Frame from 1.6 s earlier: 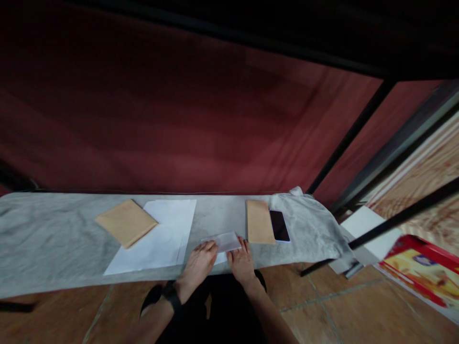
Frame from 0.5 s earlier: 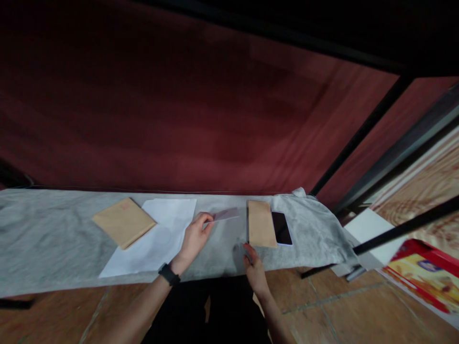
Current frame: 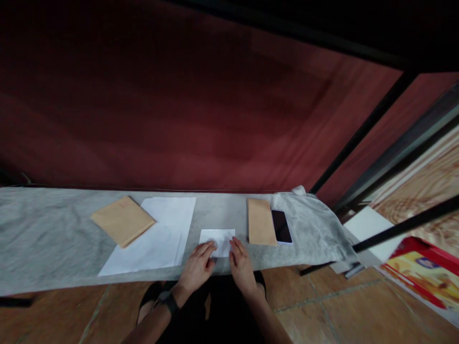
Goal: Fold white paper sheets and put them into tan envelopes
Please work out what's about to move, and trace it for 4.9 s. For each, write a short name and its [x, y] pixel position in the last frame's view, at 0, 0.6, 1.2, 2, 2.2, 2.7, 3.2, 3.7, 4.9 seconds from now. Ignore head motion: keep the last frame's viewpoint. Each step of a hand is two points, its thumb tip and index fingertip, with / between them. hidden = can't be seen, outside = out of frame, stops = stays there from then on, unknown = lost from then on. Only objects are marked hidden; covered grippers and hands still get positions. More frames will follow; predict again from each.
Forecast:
folded white paper: [217, 242] [219, 238] [215, 243] [213, 253] [215, 254] [216, 254] [216, 242] [213, 240] [207, 241]
left hand: [210, 258]/[218, 249] [216, 247]/[211, 233] [213, 249]/[210, 234] [201, 251]/[208, 249] [207, 239]/[206, 241] [207, 244]/[204, 234] [206, 241]/[211, 232] [214, 251]/[209, 235] [134, 234]/[136, 231]
right hand: [233, 254]/[229, 241] [227, 248]/[231, 233] [221, 248]/[226, 233] [227, 255]/[229, 239] [231, 248]/[231, 241] [236, 236]/[234, 234] [221, 247]/[222, 235] [224, 250]/[229, 235] [218, 248]/[218, 234]

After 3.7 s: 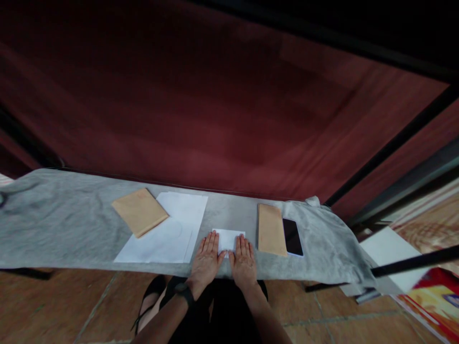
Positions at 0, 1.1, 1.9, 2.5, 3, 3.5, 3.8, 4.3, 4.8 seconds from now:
folded white paper: [227, 242] [222, 242] [229, 252] stops
tan envelope: [141, 211] [143, 210] [197, 237] [207, 260] [212, 271] [215, 276] [215, 278] [221, 292] [213, 278]
left hand: [222, 252]/[219, 235] [149, 224]/[151, 222] [214, 267]/[224, 258] [214, 283]/[225, 243] [217, 296]/[229, 259] [218, 296]/[232, 265] [219, 297]/[233, 266] [206, 318]/[228, 280] [200, 291]/[222, 269]
right hand: [232, 252]/[238, 238] [226, 250]/[228, 236] [220, 247]/[213, 245] [231, 263]/[226, 261] [229, 281]/[224, 279] [240, 273]/[238, 268] [251, 283]/[246, 274] unknown

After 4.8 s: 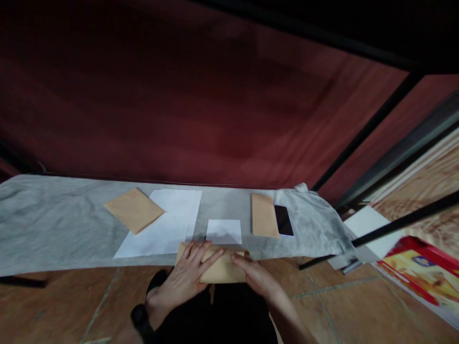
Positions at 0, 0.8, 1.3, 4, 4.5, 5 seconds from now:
tan envelope: [212, 263] [173, 245] [175, 247] [219, 225] [226, 222] [220, 219]
left hand: [200, 275]/[219, 252] [170, 259]/[178, 229] [174, 261]/[180, 230] [226, 247]/[221, 247] [220, 236]/[219, 234] [210, 233]/[209, 224]

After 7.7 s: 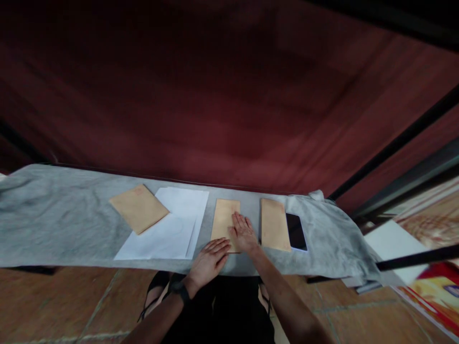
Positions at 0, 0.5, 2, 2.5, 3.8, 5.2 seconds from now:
left hand: [227, 257]/[233, 249] [224, 250]/[232, 247] [226, 255]/[230, 241] [223, 270]/[228, 250] [223, 273]/[224, 250] [221, 247]/[222, 233]
right hand: [232, 229]/[233, 216] [233, 254]/[229, 239] [237, 248]/[231, 248] [227, 263]/[225, 248] [229, 265]/[227, 249] unknown

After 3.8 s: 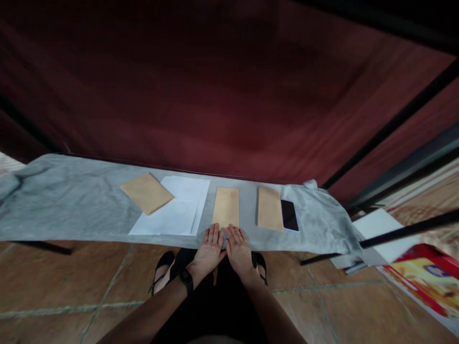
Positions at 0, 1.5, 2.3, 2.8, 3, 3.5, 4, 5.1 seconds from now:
left hand: [224, 249]/[224, 230] [221, 228]/[222, 216] [237, 207]/[237, 198] [239, 211]/[241, 202] [237, 219]/[242, 210] [233, 241]/[240, 227] [225, 253]/[229, 235] [221, 244]/[223, 228]

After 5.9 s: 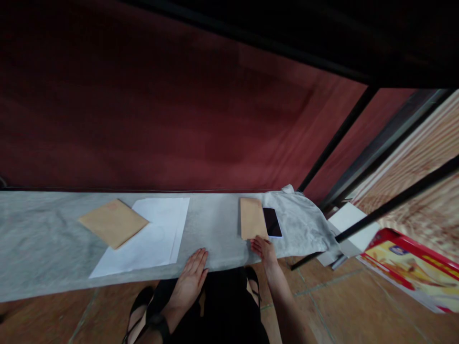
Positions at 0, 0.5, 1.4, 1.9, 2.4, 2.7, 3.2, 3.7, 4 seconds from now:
white paper sheet: [156, 232] [156, 232] [156, 234] [172, 240] [211, 237] [210, 235] [212, 236] stops
left hand: [206, 271]/[209, 254] [195, 264]/[199, 246] [158, 266]/[162, 256] [189, 261]/[197, 255] [188, 273]/[203, 253] [184, 274]/[198, 253] [215, 226]/[213, 218] [207, 217]/[204, 208] [211, 214]/[213, 205]
right hand: [255, 235]/[256, 240] [255, 237]/[253, 243] [224, 247]/[221, 249] [218, 242]/[214, 247] [229, 246]/[228, 247] [231, 242]/[232, 232] [212, 234]/[208, 222] [223, 215]/[227, 207] [215, 213]/[216, 206]

